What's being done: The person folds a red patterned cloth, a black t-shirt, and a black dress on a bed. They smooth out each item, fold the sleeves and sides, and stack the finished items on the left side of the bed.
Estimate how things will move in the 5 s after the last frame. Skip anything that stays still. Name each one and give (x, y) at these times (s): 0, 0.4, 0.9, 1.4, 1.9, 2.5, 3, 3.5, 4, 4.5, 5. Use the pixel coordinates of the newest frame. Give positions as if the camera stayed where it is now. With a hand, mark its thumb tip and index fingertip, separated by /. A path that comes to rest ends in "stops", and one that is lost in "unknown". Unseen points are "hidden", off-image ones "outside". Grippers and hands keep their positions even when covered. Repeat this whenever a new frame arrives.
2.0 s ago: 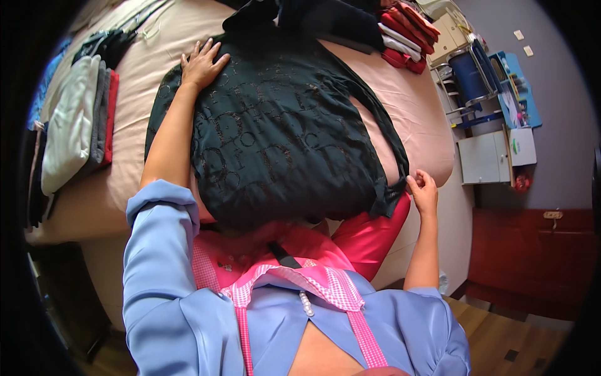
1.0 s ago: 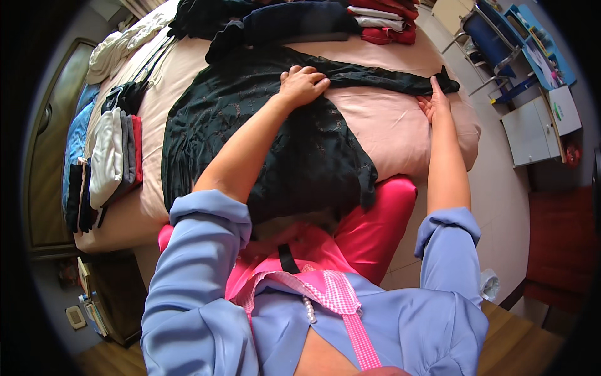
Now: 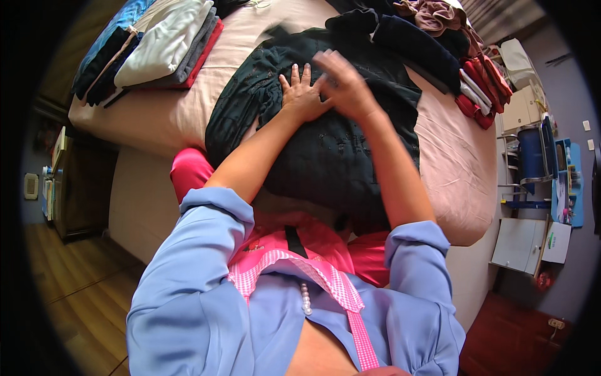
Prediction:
black patterned long-sleeve dress: (333, 127) (339, 127) (350, 120) (355, 121) (343, 119) (345, 117) (326, 122) (326, 116) (330, 122) (328, 115) (332, 114)
left hand: (334, 100)/(322, 72) (307, 63)/(299, 84) (354, 104)/(337, 121) (405, 60)/(401, 64) (396, 70)/(381, 57) (376, 62)/(368, 58) (273, 92)/(270, 83) (251, 83)/(255, 75) (241, 78)/(246, 71) (248, 55)/(247, 52) (239, 69)/(239, 68)
right hand: (324, 78)/(318, 58) (375, 114)/(388, 108) (385, 114)/(387, 116) (382, 113)/(381, 111) (377, 113)/(376, 112) (383, 112)/(384, 114) (386, 109)/(394, 107) (383, 101)/(393, 101) (381, 112)/(386, 111) (396, 85)/(394, 75) (388, 68)/(398, 62)

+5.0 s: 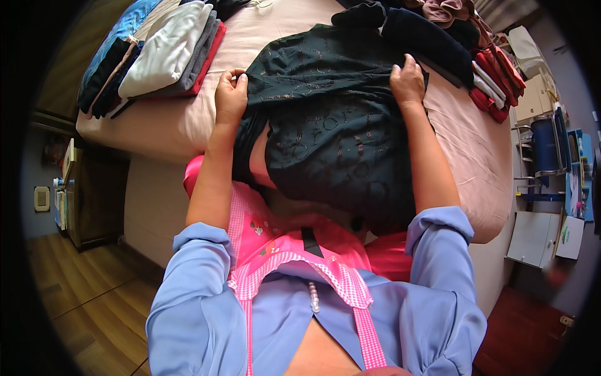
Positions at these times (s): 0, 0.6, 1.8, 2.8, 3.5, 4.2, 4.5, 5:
black patterned long-sleeve dress: (343, 115) (345, 115) (340, 128) (348, 126) (345, 126) (349, 115) stops
left hand: (244, 74)/(244, 72) (242, 56)/(241, 53) (248, 150)/(257, 156) (146, 122)/(142, 118) (383, 84)/(384, 60) (262, 60)/(272, 50) (277, 51)/(278, 49) (287, 46)/(272, 34)
right hand: (397, 64)/(407, 57) (313, 102)/(314, 83) (400, 111)/(417, 98) (286, 108)/(290, 86) (406, 94)/(369, 80) (446, 107)/(435, 106) (424, 120)/(429, 116) (422, 126)/(432, 116)

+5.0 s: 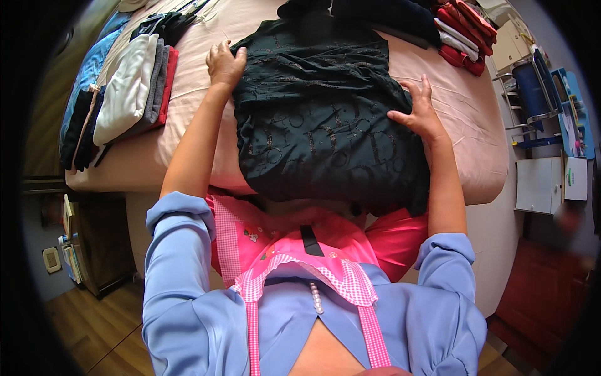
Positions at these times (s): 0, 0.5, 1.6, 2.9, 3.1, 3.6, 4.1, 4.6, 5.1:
black patterned long-sleeve dress: (319, 103) (328, 104) (326, 107) (336, 103) (340, 103) (330, 104) (322, 101) (318, 103) (321, 109)
left hand: (243, 50)/(226, 42) (287, 63)/(264, 47) (292, 48)/(285, 46) (331, 60)/(325, 60) (340, 59)/(331, 58) (328, 56)/(320, 56) (282, 49)/(274, 43) (241, 46)/(231, 45) (264, 136)/(239, 128)
right hand: (398, 98)/(406, 85) (431, 73)/(434, 76) (427, 66)/(425, 73) (387, 65)/(395, 70) (389, 61)/(395, 61) (382, 55)/(386, 54) (374, 56)/(378, 46) (374, 63)/(379, 55) (410, 133)/(420, 122)

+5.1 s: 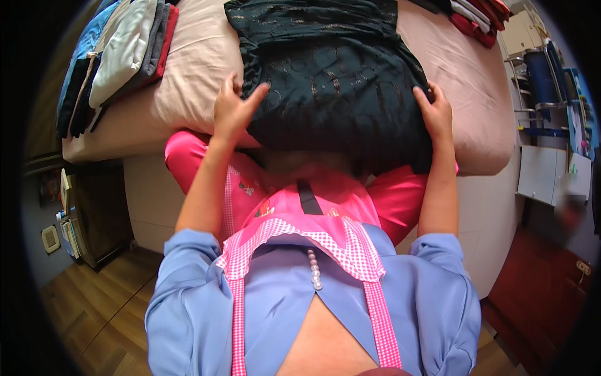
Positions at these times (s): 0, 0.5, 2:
black patterned long-sleeve dress: (324, 58) (331, 69) (325, 87)
left hand: (263, 84)/(238, 78) (258, 137)/(264, 125) (214, 161)/(224, 151)
right hand: (416, 89)/(426, 81) (443, 145)/(437, 135) (469, 134)/(461, 124)

